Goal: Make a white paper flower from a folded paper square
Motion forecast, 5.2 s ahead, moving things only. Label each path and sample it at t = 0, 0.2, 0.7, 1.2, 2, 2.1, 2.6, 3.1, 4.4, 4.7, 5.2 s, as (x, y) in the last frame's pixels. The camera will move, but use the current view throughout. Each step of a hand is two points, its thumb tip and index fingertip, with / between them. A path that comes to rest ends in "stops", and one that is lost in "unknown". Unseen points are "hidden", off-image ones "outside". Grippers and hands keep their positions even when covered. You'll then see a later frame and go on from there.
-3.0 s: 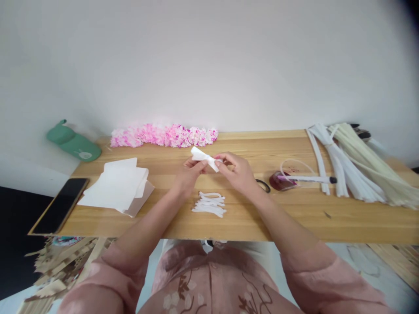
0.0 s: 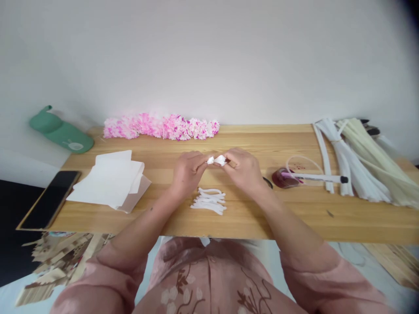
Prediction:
white folded paper flower: (216, 160) (217, 162) (215, 157) (214, 158) (215, 153) (215, 152) (210, 153) (201, 147) (210, 154) (210, 155) (209, 158)
left hand: (211, 161)/(217, 163) (211, 162)/(217, 164) (211, 157)/(214, 159) (212, 159)/(216, 160) (211, 157)/(208, 143) (212, 160)/(209, 148) (212, 159)/(208, 162) (204, 152)/(201, 159) (206, 155)/(200, 161) (206, 155)/(202, 160) (215, 161)/(206, 164)
right hand: (219, 159)/(220, 166) (220, 160)/(219, 167) (218, 159)/(218, 160) (220, 159)/(216, 163) (222, 151)/(223, 154) (222, 151)/(223, 153) (216, 155)/(217, 143) (225, 148)/(221, 146) (214, 159)/(214, 160) (216, 155)/(217, 156) (217, 161)/(215, 161)

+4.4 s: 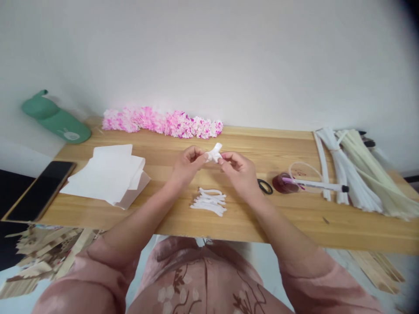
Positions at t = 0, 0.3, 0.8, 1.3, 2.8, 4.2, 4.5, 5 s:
left hand: (210, 155)/(203, 160) (210, 155)/(206, 160) (220, 162)/(210, 165) (215, 159)/(207, 163) (217, 163)/(211, 165) (217, 161)/(208, 162) (215, 158)/(208, 161) (218, 163)/(212, 167)

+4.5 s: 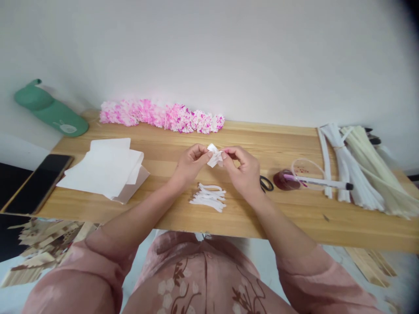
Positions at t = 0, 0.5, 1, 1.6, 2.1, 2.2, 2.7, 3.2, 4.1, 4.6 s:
white folded paper flower: (215, 156) (217, 157) (216, 156) (217, 156) (214, 148) (213, 147) (212, 148) (207, 150) (214, 153) (213, 150)
left hand: (216, 153)/(208, 156) (219, 158)/(212, 162) (218, 154)/(210, 154) (217, 155)/(211, 159) (209, 145)/(204, 150) (208, 143)/(202, 149) (216, 154)/(207, 140) (202, 146)/(198, 137) (211, 154)/(209, 153) (213, 156)/(214, 156)
right hand: (223, 155)/(220, 155) (221, 155)/(221, 155) (223, 154)/(221, 155) (220, 156)/(222, 152) (233, 145)/(228, 145) (230, 148)/(225, 145) (220, 156)/(219, 155) (234, 144)/(221, 148) (219, 155)/(219, 157) (221, 156)/(215, 151)

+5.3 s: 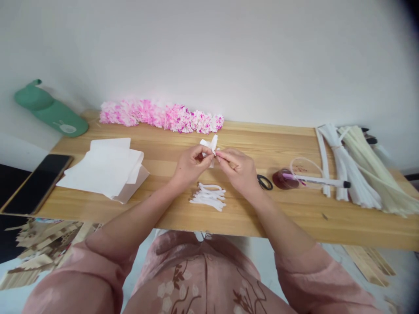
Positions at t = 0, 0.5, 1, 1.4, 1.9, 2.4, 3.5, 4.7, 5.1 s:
right hand: (218, 159)/(210, 156) (220, 159)/(210, 156) (219, 157)/(215, 156) (221, 156)/(216, 158) (224, 152)/(222, 156) (225, 152)/(222, 153) (219, 159)/(214, 160) (223, 152)/(222, 155) (223, 153)/(222, 155)

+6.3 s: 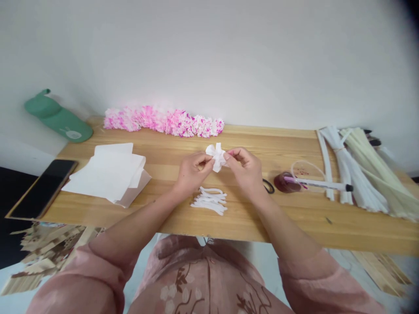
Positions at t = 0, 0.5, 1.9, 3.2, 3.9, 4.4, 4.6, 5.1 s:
white folded paper flower: (217, 156) (211, 155) (211, 156) (212, 159) (218, 161) (204, 153) (208, 155) (222, 152)
left hand: (215, 161)/(215, 168) (215, 158)/(211, 162) (212, 157)/(209, 165) (211, 155)/(208, 164) (215, 157)/(210, 167) (199, 145)/(197, 151) (202, 146)/(200, 152) (200, 143)/(205, 144)
right hand: (225, 155)/(226, 158) (220, 161)/(219, 163) (221, 161)/(220, 162) (221, 158)/(221, 160) (226, 151)/(225, 158) (233, 149)/(221, 152) (218, 161)/(219, 158) (229, 150)/(230, 154)

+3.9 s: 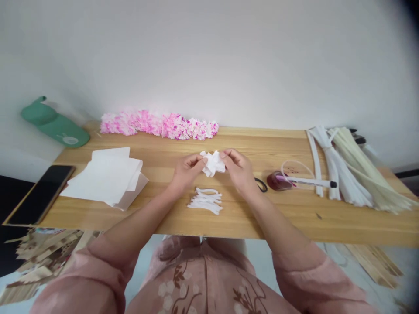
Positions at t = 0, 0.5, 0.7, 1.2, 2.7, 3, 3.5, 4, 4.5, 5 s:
white folded paper flower: (212, 162) (199, 155) (202, 157) (216, 154) (204, 156) (204, 154) (203, 154) (202, 152) (209, 154) (214, 154)
left hand: (209, 159)/(205, 169) (194, 148)/(192, 153) (197, 149)/(195, 155) (195, 146)/(200, 147) (208, 156)/(202, 161) (202, 153)/(198, 157) (199, 151)/(198, 152) (196, 149)/(194, 152) (209, 162)/(208, 166) (199, 149)/(200, 148)
right hand: (220, 152)/(219, 159) (225, 150)/(215, 153) (212, 163)/(213, 160) (222, 151)/(224, 156) (213, 162)/(209, 162) (216, 158)/(214, 154) (213, 161)/(213, 154) (221, 156)/(218, 157) (214, 162)/(214, 161) (222, 154)/(222, 158)

